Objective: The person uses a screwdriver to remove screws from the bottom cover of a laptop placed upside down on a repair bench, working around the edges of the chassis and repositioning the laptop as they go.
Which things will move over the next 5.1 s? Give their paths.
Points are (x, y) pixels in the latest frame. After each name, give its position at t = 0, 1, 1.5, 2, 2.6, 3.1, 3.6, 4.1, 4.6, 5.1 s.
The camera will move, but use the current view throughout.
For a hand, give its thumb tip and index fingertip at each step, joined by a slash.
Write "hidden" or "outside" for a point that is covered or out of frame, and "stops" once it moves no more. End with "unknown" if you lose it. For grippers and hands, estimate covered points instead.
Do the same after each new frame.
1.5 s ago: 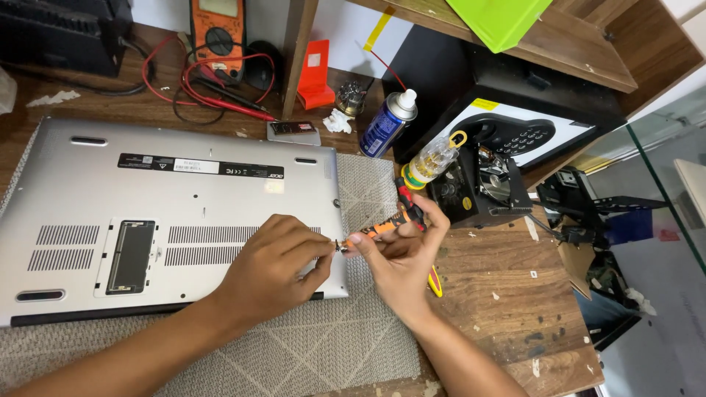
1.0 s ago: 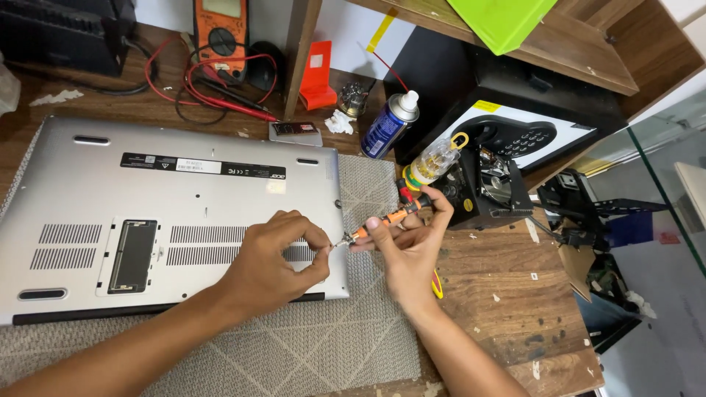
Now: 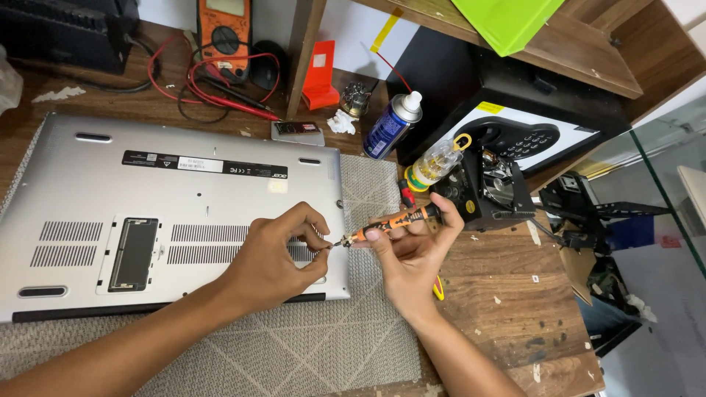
orange and black precision screwdriver: (387, 225) (385, 224) (391, 246) (376, 256) (386, 251) (386, 252) (371, 259) stops
left hand: (326, 257)/(326, 238) (326, 260)/(332, 241) (332, 300)/(351, 254) (335, 303)/(339, 274) (337, 291)/(337, 283) (334, 291)/(336, 285) (336, 304)/(338, 282) (336, 306)/(335, 289) (333, 302)/(332, 280) (333, 303)/(327, 285)
right hand: (375, 232)/(435, 199) (375, 243)/(436, 192) (377, 263)/(430, 212) (364, 278)/(396, 242) (367, 271)/(415, 232) (364, 274)/(411, 235) (361, 281)/(390, 242) (357, 281)/(381, 246) (365, 283)/(384, 257) (364, 282)/(391, 258)

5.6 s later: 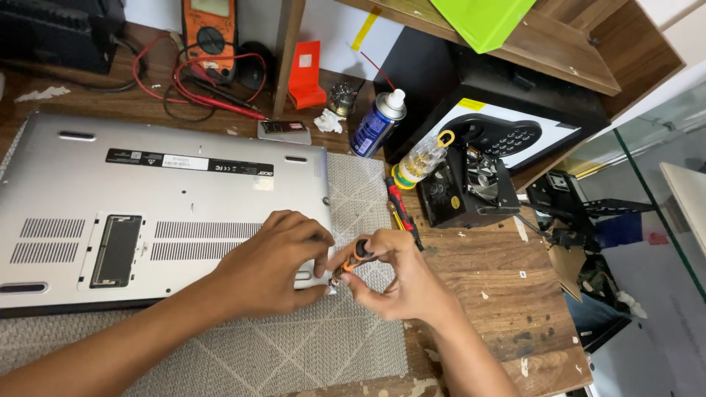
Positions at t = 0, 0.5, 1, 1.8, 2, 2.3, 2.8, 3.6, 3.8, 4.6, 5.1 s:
silver Acer laptop: (170, 212) (170, 212) (170, 212) (170, 212) (170, 212) (170, 212) (170, 212) (170, 212) (170, 212) (161, 241) (151, 282)
orange and black precision screwdriver: (350, 261) (351, 258) (347, 262) (347, 258) (346, 259) (347, 255) (346, 253) (361, 239) (362, 240) (350, 237) (350, 237)
left hand: (319, 293)/(312, 280) (313, 283)/(309, 280) (313, 283)/(308, 280) (316, 281)/(311, 278) (315, 282)/(310, 279) (315, 282)/(311, 279) (315, 281)/(310, 279) (271, 199)/(251, 149) (261, 184)/(236, 138) (279, 186)/(246, 158) (285, 219)/(244, 196)
right hand: (343, 279)/(367, 251) (346, 274)/(370, 246) (337, 276)/(357, 247) (343, 275)/(367, 244) (343, 277)/(362, 244) (337, 273)/(361, 238) (341, 267)/(364, 234) (343, 248)/(371, 203) (352, 238)/(363, 192) (342, 232)/(339, 194) (341, 232)/(341, 193)

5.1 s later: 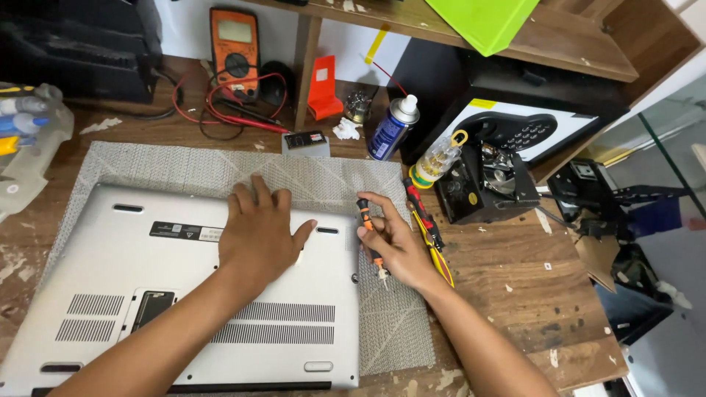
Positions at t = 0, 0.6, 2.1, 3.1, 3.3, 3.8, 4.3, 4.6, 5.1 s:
orange and black precision screwdriver: (372, 236) (377, 227) (373, 225) (375, 224) (378, 223) (376, 223) (373, 223) (378, 219) (388, 214)
left hand: (311, 222)/(273, 203) (348, 263)/(350, 250) (333, 257)/(347, 235) (334, 249)/(340, 247) (339, 246)/(339, 244) (340, 246)/(337, 244) (335, 247)/(338, 244) (335, 248)/(341, 244) (334, 239)/(330, 237)
right hand: (363, 231)/(360, 195) (373, 221)/(390, 180) (365, 238)/(403, 182) (360, 242)/(392, 190) (362, 238)/(395, 187) (363, 237)/(393, 190) (364, 234)/(392, 186) (366, 232)/(396, 184) (384, 219)/(409, 182)

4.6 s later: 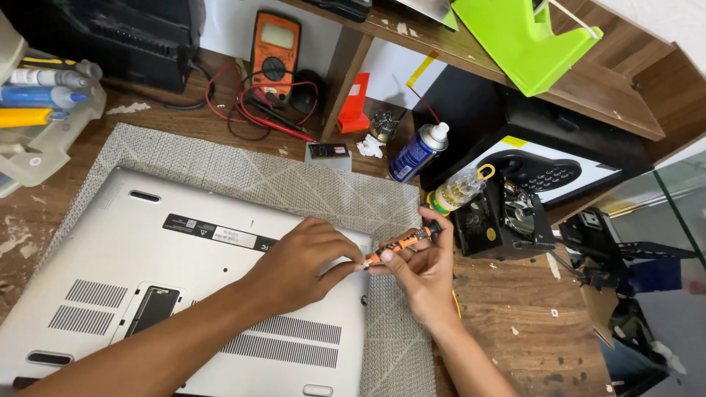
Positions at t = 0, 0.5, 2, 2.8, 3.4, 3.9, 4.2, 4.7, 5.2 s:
silver Acer laptop: (204, 288) (204, 288) (204, 288) (207, 282) (207, 265) (214, 265) stops
orange and black precision screwdriver: (399, 244) (410, 240) (420, 250) (418, 250) (426, 246) (412, 245) (416, 243) (420, 241) (411, 234)
left hand: (354, 268)/(362, 265) (357, 260)/(354, 257) (362, 350)/(361, 292) (360, 385)/(364, 352) (379, 313)/(373, 295) (360, 283)/(363, 258) (361, 277)/(365, 268) (364, 271)/(366, 268) (356, 277)/(352, 231)
right hand: (386, 256)/(422, 211) (405, 245)/(434, 210) (423, 241)/(453, 209) (420, 242)/(445, 209) (422, 241)/(460, 212) (405, 246)/(448, 216) (408, 246)/(455, 215) (410, 247)/(465, 215) (403, 240)/(447, 214)

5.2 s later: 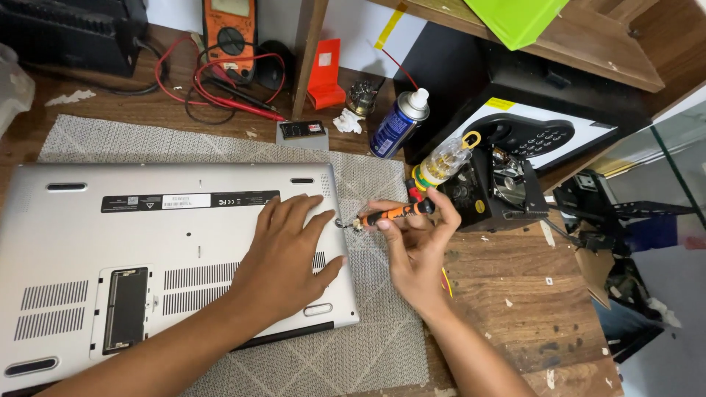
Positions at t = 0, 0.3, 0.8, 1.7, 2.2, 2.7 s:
orange and black precision screwdriver: (390, 214) (387, 213) (390, 215) (375, 224) stops
left hand: (336, 263)/(330, 214) (326, 248)/(312, 191) (315, 219)/(296, 164) (331, 262)/(337, 235) (330, 263)/(333, 248) (329, 263)/(336, 245)
right hand: (383, 221)/(427, 190) (387, 222)/(422, 191) (386, 225)/(420, 189) (374, 236)/(400, 210) (366, 242)/(403, 217) (364, 241)/(404, 215)

